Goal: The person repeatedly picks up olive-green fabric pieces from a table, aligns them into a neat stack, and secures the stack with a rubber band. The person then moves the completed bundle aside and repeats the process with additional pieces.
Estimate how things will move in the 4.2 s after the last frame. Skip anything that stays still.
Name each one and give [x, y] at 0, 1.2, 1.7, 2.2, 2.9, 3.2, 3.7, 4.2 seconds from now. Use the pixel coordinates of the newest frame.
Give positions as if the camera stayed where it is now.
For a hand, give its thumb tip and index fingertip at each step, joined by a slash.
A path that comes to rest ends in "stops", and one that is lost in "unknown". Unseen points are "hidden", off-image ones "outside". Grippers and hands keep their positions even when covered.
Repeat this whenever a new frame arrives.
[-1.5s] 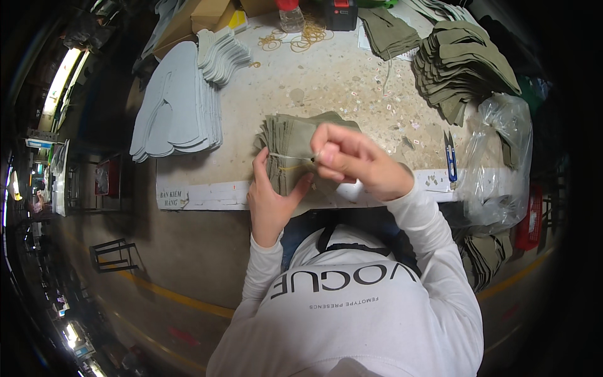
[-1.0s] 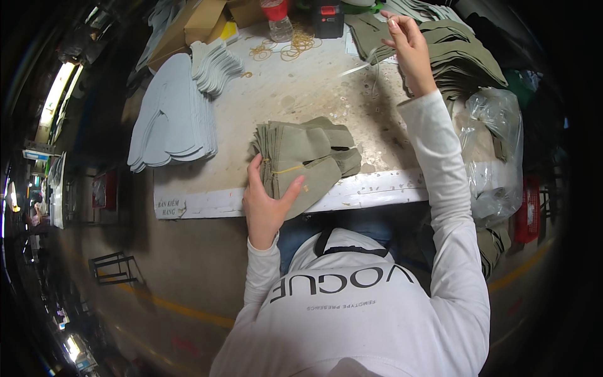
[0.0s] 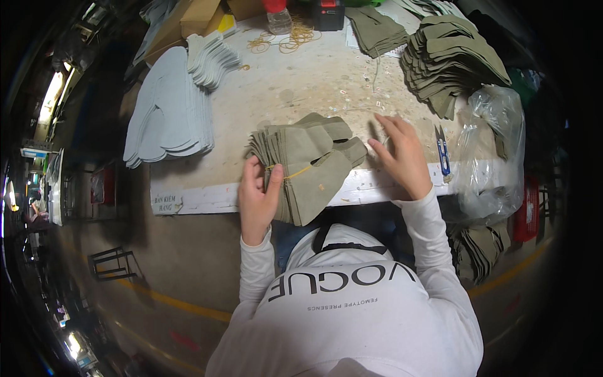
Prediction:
white tie strip: hidden [380, 10] [367, 33] stops
stack of small olive fabric pieces: hidden hidden hidden [330, 159] [351, 148] [341, 171] [323, 167] [268, 143]
stack of large olive fabric pieces: [303, 165] [303, 164] [295, 166] [287, 156] stops
yellow rubber band: hidden hidden hidden [319, 173] [339, 174] [355, 126] [337, 119] hidden
left hand: [277, 166]/[264, 155] [233, 165]/[237, 165] [274, 181]/[268, 178] [326, 192]/[311, 169] [340, 195]/[326, 137] [337, 193]/[322, 137] [313, 179]/[300, 143] [236, 154]/[255, 130]
right hand: [373, 137]/[377, 113] [382, 15]/[383, 11] [328, 155]/[328, 148] [334, 184]/[330, 164] [343, 177]/[342, 172] [345, 90]/[337, 95] [327, 100]/[327, 98] [338, 86]/[338, 84]

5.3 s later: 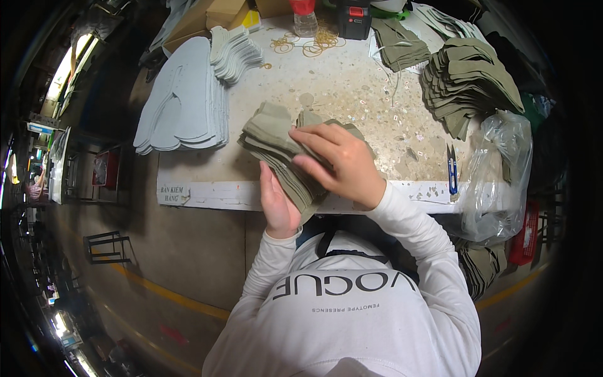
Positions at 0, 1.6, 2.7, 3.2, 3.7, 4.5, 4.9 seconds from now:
stack of small olive fabric pieces: [281, 151] [284, 161] [281, 161] [291, 153] [346, 54] [343, 62] [345, 66]
thin stack of small olive fabric pieces: hidden [286, 123] [295, 87] [295, 87] [295, 87] [303, 68] [300, 69]
stack of large olive fabric pieces: [332, 132] [332, 132] [332, 132] [332, 132] [332, 132] [332, 132] [304, 174]
left hand: [258, 163]/[280, 137] [292, 165]/[275, 141] [286, 169]/[269, 139] [280, 155]/[271, 129] [267, 124]/[262, 101] [277, 90]/[277, 82] [289, 189]/[274, 183]
right hand: [299, 160]/[296, 135] [312, 143]/[304, 117] [326, 87]/[322, 77] [315, 155]/[323, 88] [360, 47]/[350, 37] [340, 80]/[339, 67] [315, 152]/[314, 146]

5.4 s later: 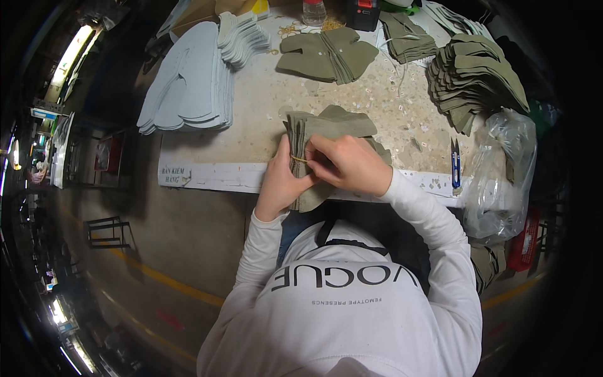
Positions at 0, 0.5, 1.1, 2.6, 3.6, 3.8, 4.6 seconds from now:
stack of large olive fabric pieces: [325, 146] [330, 145] [324, 167] [292, 142] [295, 139] [295, 139] [242, 159]
yellow rubber band: [300, 159] [305, 167] [339, 127] hidden hidden hidden hidden
left hand: [318, 170]/[301, 136] [321, 172]/[292, 136] [314, 182]/[312, 150] [295, 157]/[279, 133] [278, 157]/[279, 135] [278, 157]/[277, 134] [206, 170]/[214, 143]
right hand: [317, 168]/[320, 158] [319, 179]/[321, 170] [339, 106]/[341, 113] [325, 153]/[320, 130] [311, 171]/[314, 136] [314, 169]/[315, 138] [409, 105]/[404, 83]

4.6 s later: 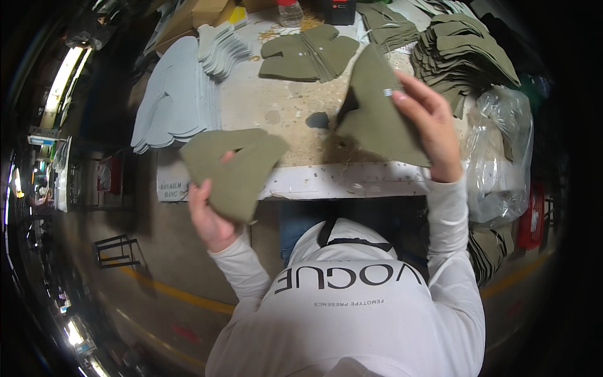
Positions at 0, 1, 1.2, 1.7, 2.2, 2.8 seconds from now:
stack of large olive fabric pieces: [234, 168] [164, 233] [174, 227] [181, 220] [299, 159] [315, 141]
stack of large olive fabric pieces: [379, 108] [231, 167] [227, 166] [232, 167] [218, 160] [228, 162]
left hand: [200, 183]/[205, 155] [146, 247]/[146, 236] [150, 240]/[135, 231] [158, 231]/[146, 208] [281, 176]/[271, 122] [277, 158]/[270, 132]
right hand: [392, 95]/[385, 73] [272, 166]/[259, 137] [257, 170]/[244, 158] [239, 163]/[225, 150] [359, 106]/[353, 93] [314, 183]/[296, 150]

